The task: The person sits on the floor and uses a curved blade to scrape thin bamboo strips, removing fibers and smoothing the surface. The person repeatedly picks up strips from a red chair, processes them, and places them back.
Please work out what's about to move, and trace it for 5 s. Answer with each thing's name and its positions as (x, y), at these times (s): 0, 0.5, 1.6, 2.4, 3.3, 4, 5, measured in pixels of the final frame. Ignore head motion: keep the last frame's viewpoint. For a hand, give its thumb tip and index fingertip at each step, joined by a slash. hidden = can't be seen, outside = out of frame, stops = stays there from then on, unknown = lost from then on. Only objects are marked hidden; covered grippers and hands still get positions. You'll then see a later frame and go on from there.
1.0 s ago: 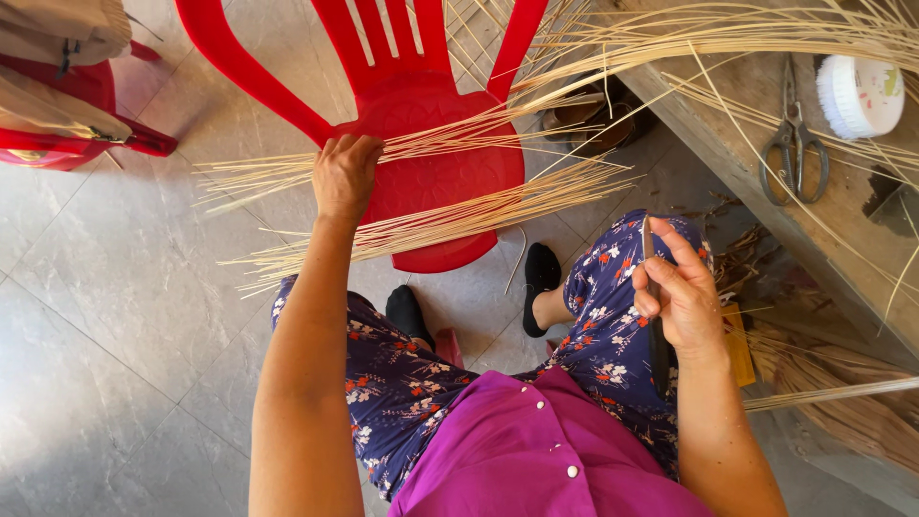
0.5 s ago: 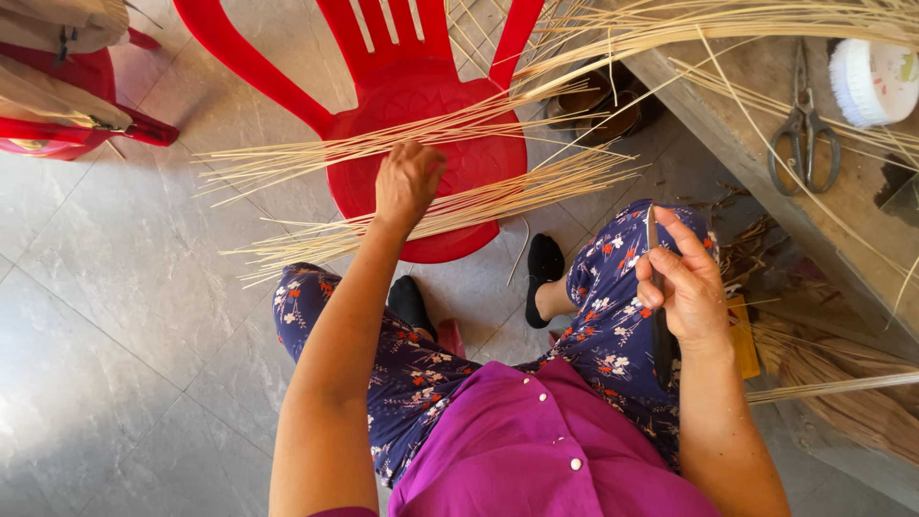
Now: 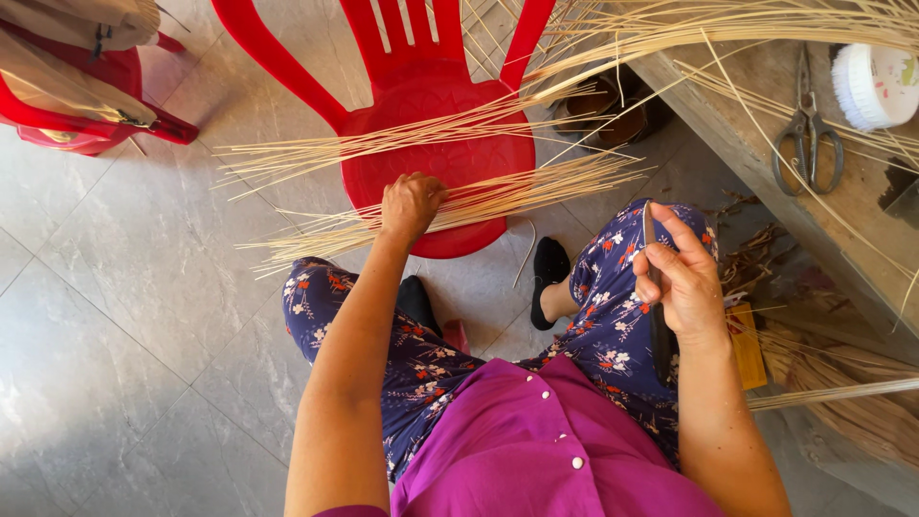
curved-blade knife: (655, 284) (652, 289) (707, 308) (612, 395) (609, 401) (643, 381) (786, 355)
single thin bamboo strip: hidden (442, 178) (547, 232) (629, 317) (640, 321) (641, 321) (600, 346)
left hand: (446, 192)/(440, 189) (437, 180)/(433, 176) (494, 303)/(513, 298) (555, 380)/(552, 364) (554, 387)/(557, 374) (530, 396)/(530, 389) (482, 394)/(486, 385)
right hand: (653, 247)/(653, 208) (649, 249)/(649, 208) (724, 260)/(723, 215) (597, 386)/(578, 335) (595, 393)/(574, 340) (630, 373)/(617, 318) (792, 318)/(779, 266)

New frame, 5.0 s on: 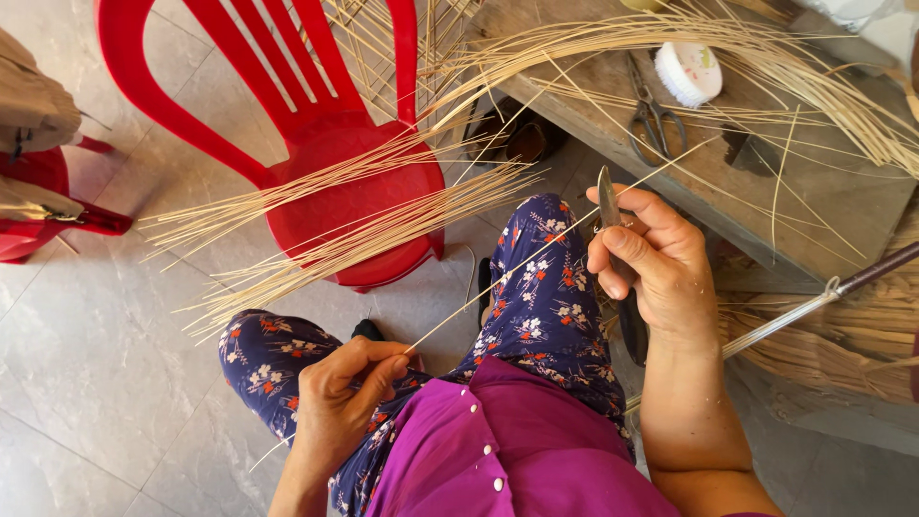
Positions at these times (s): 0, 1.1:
curved-blade knife: (620, 261) (552, 307)
single thin bamboo strip: (485, 292) (453, 256)
left hand: (402, 361)/(406, 354) (405, 326)/(411, 320)
right hand: (612, 229)/(598, 196) (544, 297)/(526, 231)

